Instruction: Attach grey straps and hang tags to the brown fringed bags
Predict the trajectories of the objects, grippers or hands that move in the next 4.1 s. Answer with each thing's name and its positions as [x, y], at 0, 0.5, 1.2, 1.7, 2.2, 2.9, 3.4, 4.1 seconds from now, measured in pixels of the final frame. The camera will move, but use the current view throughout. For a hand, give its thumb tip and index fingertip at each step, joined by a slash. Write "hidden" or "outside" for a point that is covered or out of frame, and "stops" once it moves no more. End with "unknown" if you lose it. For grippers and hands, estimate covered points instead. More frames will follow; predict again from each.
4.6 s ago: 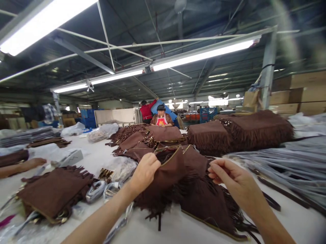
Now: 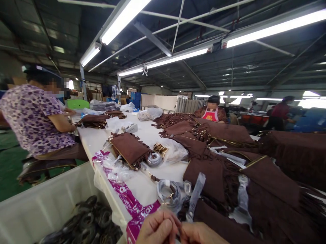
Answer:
brown fringed bag: [224, 224] [224, 224] [224, 224] [224, 224] [224, 224] [224, 224] outside outside
coiled grey strap: [169, 192] [169, 192] [170, 192] [194, 197] [213, 237] hidden hidden outside
left hand: [169, 221]/[179, 230] [165, 211]/[169, 194] [166, 168]/[164, 165] [193, 179]/[188, 165] [226, 203]/[244, 198] unknown

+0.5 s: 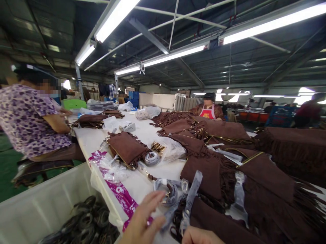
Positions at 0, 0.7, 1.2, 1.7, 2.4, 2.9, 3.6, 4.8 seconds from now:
brown fringed bag: [219, 224] [219, 224] [219, 224] [219, 224] [219, 224] outside outside outside
coiled grey strap: [166, 192] [167, 191] [190, 195] [207, 236] hidden hidden outside hidden
left hand: [161, 210]/[165, 193] [162, 167]/[161, 164] [188, 177]/[184, 164] [220, 202]/[238, 195] unknown

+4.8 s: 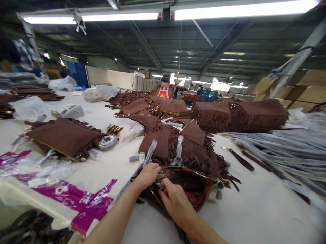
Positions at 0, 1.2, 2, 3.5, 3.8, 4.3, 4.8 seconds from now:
brown fringed bag: [183, 186] [195, 193] [197, 192] [199, 184] [201, 185] [199, 186] [198, 185]
left hand: [160, 168]/[159, 176] [153, 187]/[157, 194] [163, 187]/[165, 193] [168, 187]/[164, 192] [170, 184]/[166, 192] stops
right hand: [163, 193]/[162, 193] [166, 195]/[168, 200] [166, 196]/[168, 200] [171, 174]/[166, 180] [172, 175]/[168, 179] [171, 181]/[167, 185] [170, 181]/[168, 185]

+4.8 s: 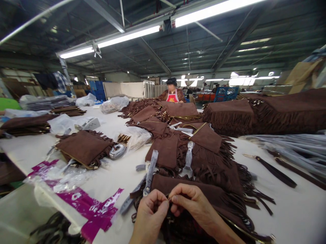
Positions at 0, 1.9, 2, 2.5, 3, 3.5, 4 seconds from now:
brown fringed bag: [204, 203] [197, 208] [194, 201] [189, 206] [189, 213] [192, 214] [191, 219]
coiled grey strap: hidden outside [192, 228] hidden hidden hidden hidden
left hand: [172, 200]/[166, 209] [175, 193]/[183, 195] [175, 194]/[183, 192] [163, 225]/[177, 210] [135, 230]/[153, 214] [140, 204]/[154, 194] outside
right hand: [169, 196]/[169, 200] outside/[207, 225] outside/[198, 209] outside outside/[220, 230] outside outside

